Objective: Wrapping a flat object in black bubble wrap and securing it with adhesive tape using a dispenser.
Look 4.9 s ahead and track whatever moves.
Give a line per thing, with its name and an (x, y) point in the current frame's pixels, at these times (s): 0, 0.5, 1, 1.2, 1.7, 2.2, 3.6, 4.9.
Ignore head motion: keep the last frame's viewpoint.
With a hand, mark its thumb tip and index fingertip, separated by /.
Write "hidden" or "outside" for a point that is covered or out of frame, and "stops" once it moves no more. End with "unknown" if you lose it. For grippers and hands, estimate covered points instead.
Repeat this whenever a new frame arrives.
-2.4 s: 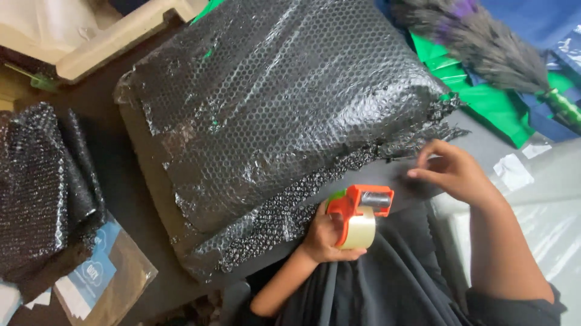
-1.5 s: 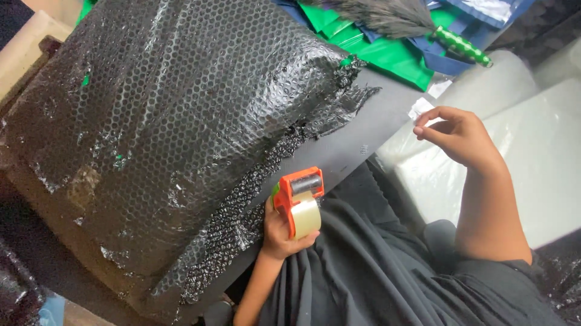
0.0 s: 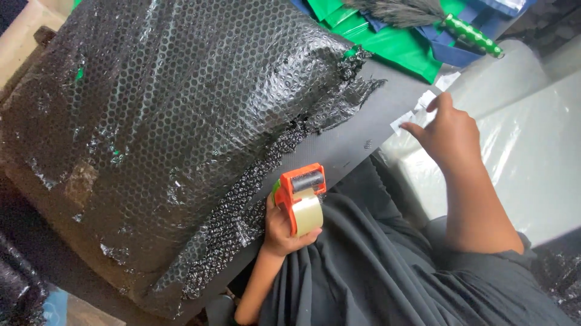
orange tape dispenser with roll: (302, 199) (291, 194) (289, 192) (291, 191) (286, 200) (291, 199) (301, 202) (299, 203)
strip of clear tape: hidden hidden hidden hidden hidden hidden (361, 120) (382, 139)
left hand: (321, 227)/(304, 201) (324, 229)/(291, 190) (322, 228)/(294, 192) (322, 231)/(296, 193) (324, 237)/(290, 193) (308, 241)/(297, 207) (316, 239)/(302, 210) (320, 239)/(301, 208)
right hand: (410, 126)/(433, 112) (322, 170)/(324, 145) (286, 176)/(290, 179) (290, 180)/(295, 175) (299, 213)/(308, 216) (300, 184)/(319, 178) (372, 118)/(383, 101) (384, 146)/(396, 126)

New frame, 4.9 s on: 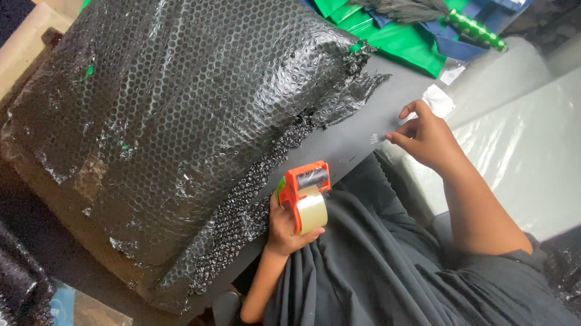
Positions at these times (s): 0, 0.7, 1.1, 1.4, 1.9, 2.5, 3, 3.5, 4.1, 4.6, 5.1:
strip of clear tape: hidden hidden hidden hidden hidden hidden hidden (309, 157) (319, 157) (315, 152) (371, 97)
left hand: (328, 231)/(309, 201) (326, 231)/(308, 203) (326, 230)/(308, 198) (332, 230)/(306, 195) (336, 229)/(307, 192) (330, 232)/(309, 196) (322, 237)/(304, 199) (329, 235)/(309, 200) (331, 227)/(314, 203) (332, 230)/(315, 206) (331, 233)/(317, 213)
right hand: (390, 139)/(402, 119) (398, 128)/(417, 118) (361, 155)/(371, 138) (311, 186)/(310, 173) (308, 184)/(311, 184) (317, 210)/(325, 206) (312, 149)/(330, 147) (296, 152)/(307, 144) (306, 150)/(319, 146) (305, 146)/(322, 143) (384, 94)/(401, 85)

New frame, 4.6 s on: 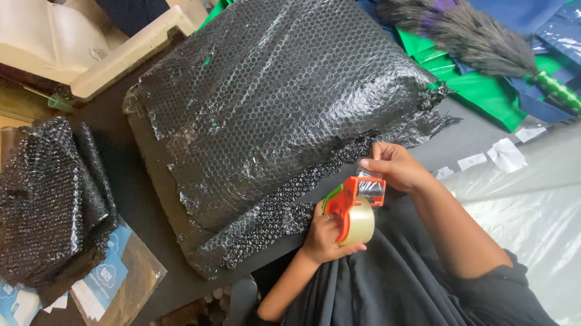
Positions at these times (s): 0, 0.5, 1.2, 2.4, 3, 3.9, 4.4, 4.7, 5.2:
orange tape dispenser with roll: (354, 209) (354, 211) (356, 211) (354, 210) (350, 206) (335, 201) (327, 197) (334, 203) (341, 201)
strip of clear tape: (369, 172) (436, 135) (451, 189) (411, 189) hidden hidden (439, 175) stops
left hand: (365, 248)/(355, 222) (365, 251)/(356, 229) (365, 250)/(356, 220) (367, 251)/(357, 223) (366, 248)/(352, 216) (366, 235)/(344, 201) (364, 239)/(330, 193) (366, 250)/(339, 192) (349, 244)/(345, 208)
right hand: (360, 165)/(376, 167) (449, 136)/(470, 131) (461, 190)/(470, 178) (416, 192)/(437, 175) (402, 186)/(416, 174) (347, 190)/(347, 193) (342, 212)/(345, 210) (352, 207)/(363, 211) (363, 168)/(381, 165)

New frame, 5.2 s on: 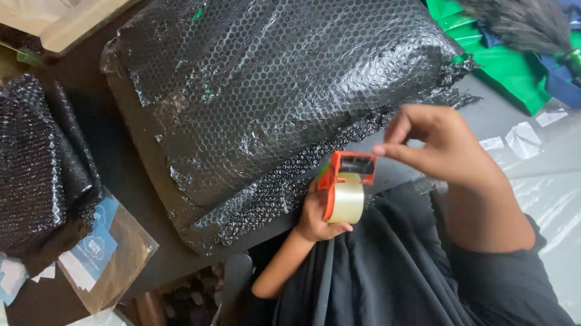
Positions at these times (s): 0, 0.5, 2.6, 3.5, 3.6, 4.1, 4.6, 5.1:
orange tape dispenser with roll: (346, 187) (346, 181) (130, 254) (124, 255) stops
strip of clear tape: (365, 161) (369, 151) (456, 149) (463, 151) (459, 152) (424, 172) (391, 195) (389, 195)
left hand: (350, 230)/(348, 192) (350, 217)/(348, 190) (166, 273)/(127, 273) (228, 220)/(215, 216) (300, 215)/(289, 205) (317, 169)/(312, 169) (327, 177)/(312, 163) (327, 177)/(312, 163)
right hand: (375, 153)/(395, 151) (381, 144)/(402, 144) (459, 146)/(478, 143) (471, 141)/(506, 115) (469, 140)/(500, 116) (433, 164)/(448, 135) (394, 193)/(400, 162) (395, 187)/(404, 165)

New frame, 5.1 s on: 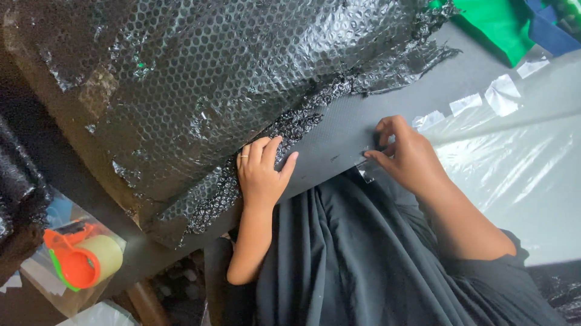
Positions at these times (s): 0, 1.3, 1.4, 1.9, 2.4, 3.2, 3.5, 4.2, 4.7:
black bubble-wrapped green bag package: (213, 68) (220, 74) (220, 72) (223, 64) (216, 98) (211, 86) (212, 86) (210, 75) (179, 71)
strip of clear tape: (364, 167) (361, 180) stops
left hand: (297, 153)/(280, 138) (265, 149)/(267, 143) (263, 149)/(266, 143) (259, 155)/(259, 148) (265, 171)/(260, 159) (248, 151)/(246, 142) (239, 144)/(241, 147) (233, 133)/(235, 137) (179, 139)/(185, 136)
right hand: (371, 156)/(379, 131) (308, 159)/(295, 126) (302, 176)/(294, 125) (277, 129)/(278, 126) (274, 147)/(276, 147) (252, 124)/(255, 121) (256, 119)/(264, 112) (330, 150)/(331, 136) (328, 113)/(340, 58)

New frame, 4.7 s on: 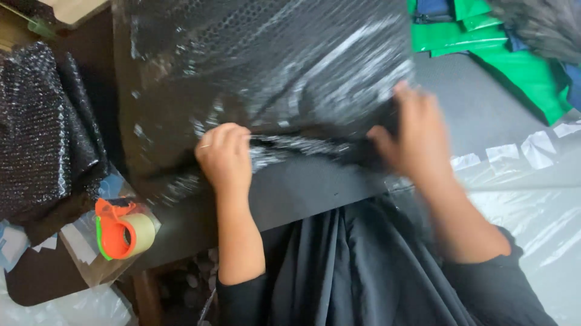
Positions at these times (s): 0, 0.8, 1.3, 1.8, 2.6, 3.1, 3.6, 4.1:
black bubble-wrapped green bag package: (268, 77) (231, 78) (237, 71) (234, 75) (228, 70) (228, 63) (224, 61) (221, 59)
left hand: (240, 135)/(246, 133) (240, 198)/(218, 171) (227, 196)/(189, 173) (228, 198)/(168, 192) (220, 197)/(193, 184) (214, 192)/(200, 181) (219, 192)/(192, 181) (168, 205)/(156, 180)
right hand: (373, 135)/(394, 89) (352, 57)/(372, 69) (313, 190)/(299, 165) (289, 200)/(271, 186) (230, 177)/(226, 158) (219, 164)/(222, 152) (237, 179)/(239, 166) outside

